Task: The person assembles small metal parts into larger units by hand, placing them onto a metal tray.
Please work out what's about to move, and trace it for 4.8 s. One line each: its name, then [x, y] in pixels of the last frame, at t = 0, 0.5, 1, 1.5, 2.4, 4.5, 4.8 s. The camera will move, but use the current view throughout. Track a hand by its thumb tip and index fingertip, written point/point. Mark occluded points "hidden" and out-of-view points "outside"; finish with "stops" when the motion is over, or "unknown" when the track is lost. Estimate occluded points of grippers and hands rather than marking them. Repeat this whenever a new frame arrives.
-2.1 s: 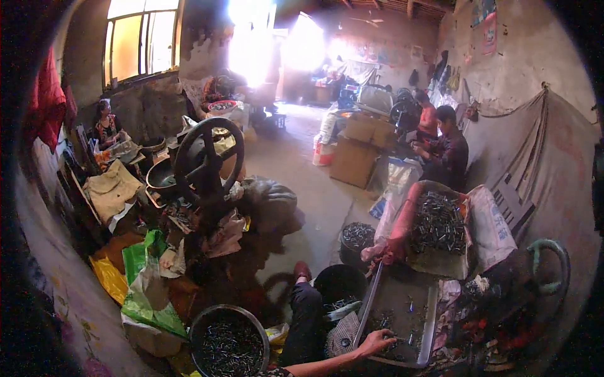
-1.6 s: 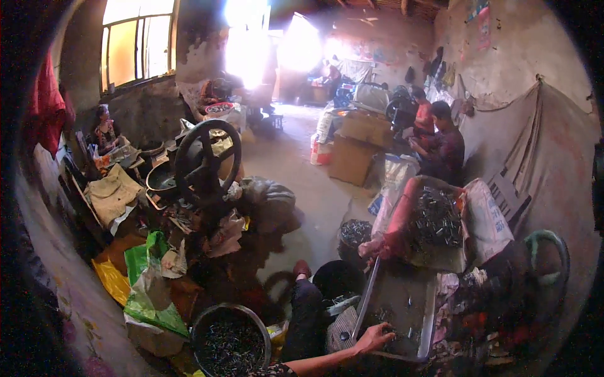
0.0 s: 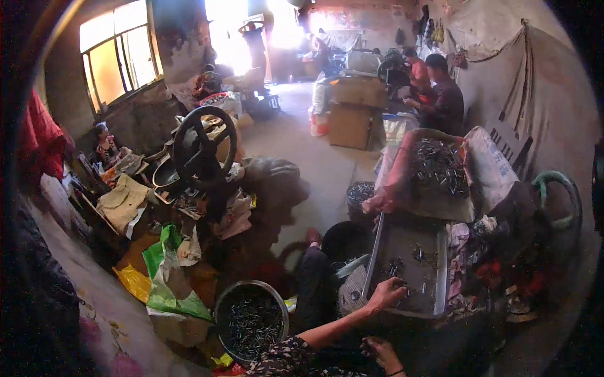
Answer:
green-spoked press handwheel: [557, 215] [557, 215] [557, 215] [557, 215] [557, 215] [559, 229] [551, 207]
handful of small metal parts: hidden hidden hidden hidden hidden [463, 268] [424, 244]
left hand: [405, 288]/[402, 283] [406, 283]/[404, 282] [400, 285]/[397, 283] [404, 286]/[401, 281] [417, 277]/[414, 278] [475, 266]/[469, 259] [421, 241]/[425, 244]
right hand: [371, 341]/[365, 340] [388, 333]/[380, 337] [356, 345]/[353, 350] [372, 337]/[367, 337] [535, 298]/[546, 289] [572, 270]/[582, 270] [502, 260]/[508, 252]

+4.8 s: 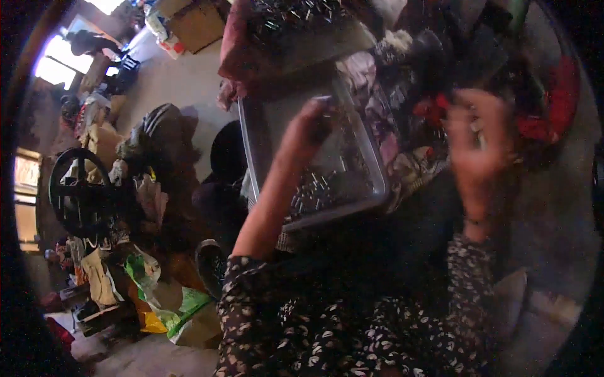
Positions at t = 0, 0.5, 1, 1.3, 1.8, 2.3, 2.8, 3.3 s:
handful of small metal parts: [323, 107] [285, 140] [314, 162] [299, 168] [294, 162] [292, 162] [290, 163] [287, 162]
left hand: [315, 106]/[324, 106] [278, 132]/[289, 128] [304, 155]/[317, 158] [292, 153]/[307, 153] [286, 153]/[296, 143] [283, 151]/[295, 144] [279, 151]/[290, 147] [273, 149]/[280, 144]
right hand: [461, 110]/[468, 97] [350, 161]/[349, 152] [335, 122]/[337, 112] [327, 116]/[328, 108] [348, 142]/[346, 134] [352, 127]/[349, 124] [349, 127]/[349, 124] [343, 133]/[342, 130]

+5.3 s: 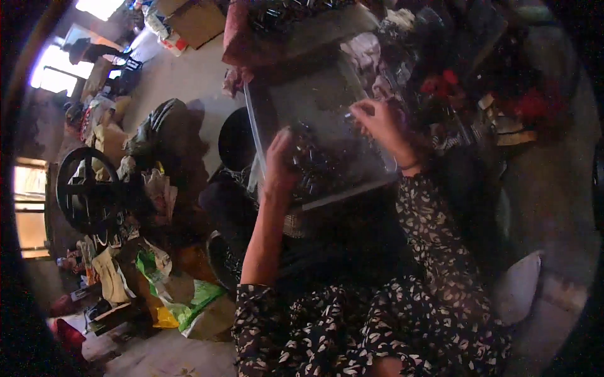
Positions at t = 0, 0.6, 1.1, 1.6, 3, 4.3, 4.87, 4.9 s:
small silver metal pin: [349, 115] [356, 129] [349, 125] [332, 135] [337, 127] [428, 127] [395, 129] [390, 130]
left hand: [298, 138]/[302, 131] [342, 155]/[339, 153] [338, 150]/[336, 147] [318, 143]/[323, 138] [329, 129]/[333, 128] [343, 136]/[355, 141] [388, 135]/[389, 140] [387, 135]/[388, 140]
right hand: [353, 111]/[353, 112] [358, 121]/[358, 122] [352, 117]/[353, 116] [341, 128]/[341, 127] [346, 118]/[346, 116] [441, 122]/[442, 119] [408, 122]/[407, 121] [403, 123]/[401, 122]

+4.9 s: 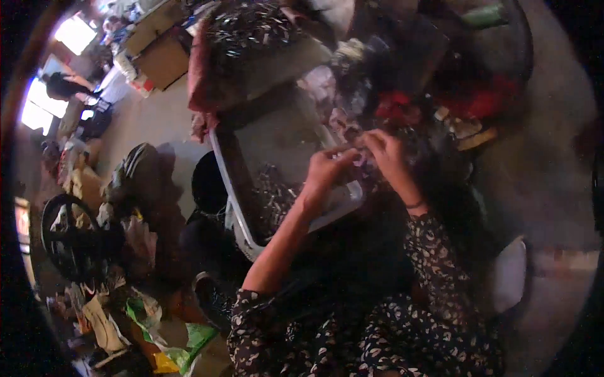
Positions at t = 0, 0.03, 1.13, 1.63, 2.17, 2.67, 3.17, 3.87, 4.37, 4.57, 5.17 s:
green-spoked press handwheel: [486, 21] [486, 21] [486, 21] [486, 21] [499, 21] [496, 33] [466, 18] [499, 14] stops
left hand: [351, 154]/[353, 157] [351, 153]/[352, 157] [207, 171]/[214, 171] [275, 145]/[289, 146] [332, 126]/[335, 129] [351, 113]/[352, 115] [338, 108]/[337, 113] [255, 142]/[266, 142] [287, 199]/[283, 195] [290, 201]/[288, 194] [255, 185]/[263, 180]
right hand: [367, 139]/[366, 139] [363, 141]/[361, 140] [381, 165]/[375, 167] [497, 125]/[508, 111] [525, 68]/[551, 79] [529, 58]/[546, 61] [491, 53]/[509, 54] [332, 168]/[329, 160] [309, 176]/[308, 170] [307, 167]/[308, 161] [226, 76]/[230, 70]

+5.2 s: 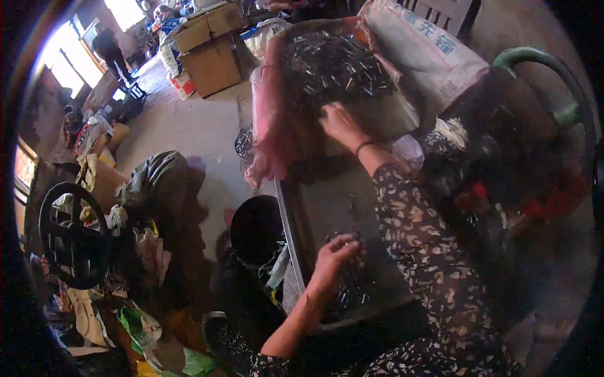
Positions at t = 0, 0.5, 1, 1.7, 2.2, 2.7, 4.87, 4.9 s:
left hand: [354, 242]/[356, 236] [331, 233]/[334, 230] [320, 225]/[326, 228] [359, 231]/[358, 225] [355, 235]/[352, 227] [357, 241]/[356, 235] [366, 240]/[363, 229] [366, 240]/[363, 230]
right hand: [322, 119]/[325, 113] [352, 164]/[346, 161] [370, 187]/[371, 184] [393, 218]/[394, 210] [374, 230]/[374, 219] [377, 233]/[372, 228] [379, 223]/[376, 223] [379, 223]/[376, 223]

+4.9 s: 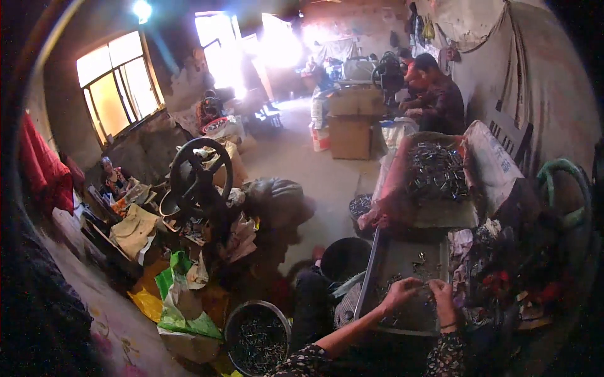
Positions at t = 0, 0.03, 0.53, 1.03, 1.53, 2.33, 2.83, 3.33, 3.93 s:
left hand: [417, 289]/[418, 282] [417, 289]/[418, 283] [413, 288]/[416, 279] [419, 286]/[420, 277] [416, 296]/[415, 290] [421, 289]/[421, 289] [419, 292]/[422, 296] [407, 279]/[412, 281] [420, 299]/[422, 301]
right hand: [430, 282]/[428, 284] [430, 282]/[428, 284] [430, 281]/[431, 280] [434, 277]/[434, 276] [426, 291]/[424, 292] [435, 282]/[432, 283] [437, 285]/[436, 285] [476, 293]/[478, 293] [448, 291]/[447, 291]

